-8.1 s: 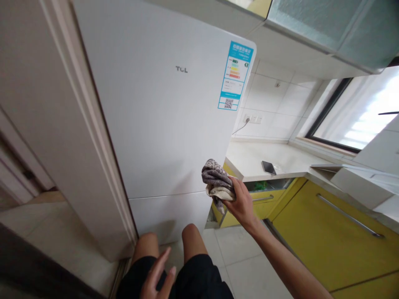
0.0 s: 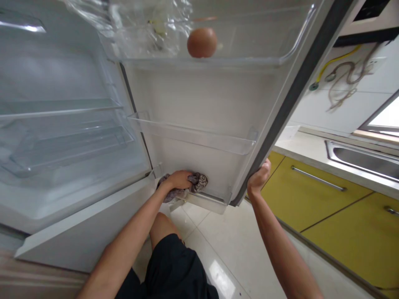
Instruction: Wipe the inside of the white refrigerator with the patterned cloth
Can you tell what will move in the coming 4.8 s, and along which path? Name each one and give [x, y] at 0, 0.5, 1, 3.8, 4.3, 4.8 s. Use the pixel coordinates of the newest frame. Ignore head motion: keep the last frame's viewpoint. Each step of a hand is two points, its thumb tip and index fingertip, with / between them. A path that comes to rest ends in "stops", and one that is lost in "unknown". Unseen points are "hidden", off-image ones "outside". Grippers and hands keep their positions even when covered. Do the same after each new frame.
patterned cloth: [190, 184] [215, 195] [153, 151] [257, 189] [287, 188] [222, 183]
white upper refrigerator door: [203, 104] [202, 108] [214, 114] hidden hidden hidden
left hand: [189, 185]/[192, 185] [212, 186]/[215, 182] [146, 154]/[139, 148] [251, 153]/[258, 148] [295, 148]/[285, 147] [212, 157]/[211, 154]

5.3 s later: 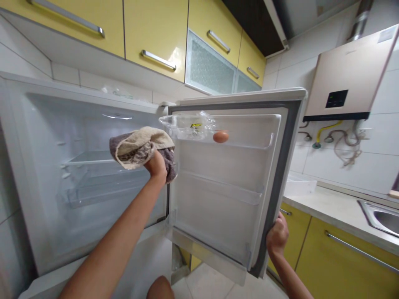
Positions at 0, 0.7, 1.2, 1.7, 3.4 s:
patterned cloth: [143, 149] [201, 170] [246, 183] [236, 178] [251, 169]
left hand: [149, 140]/[146, 138] [194, 170]/[193, 171] [249, 181]/[239, 186] [239, 181]/[237, 174] [227, 151]/[235, 149]

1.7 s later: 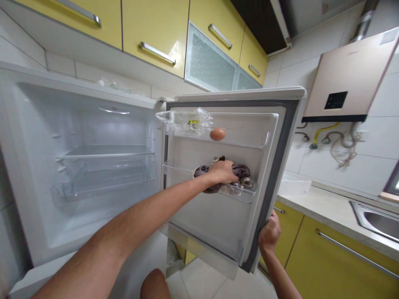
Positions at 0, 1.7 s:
patterned cloth: [232, 177] [247, 169]
left hand: [235, 180]/[233, 173] [224, 150]/[231, 148]

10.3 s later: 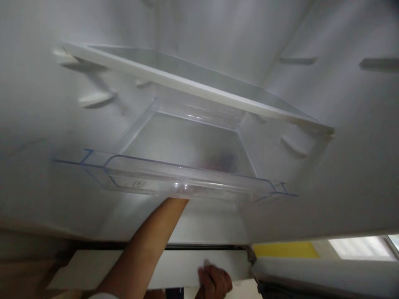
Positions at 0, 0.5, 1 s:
patterned cloth: hidden [222, 198] [232, 224]

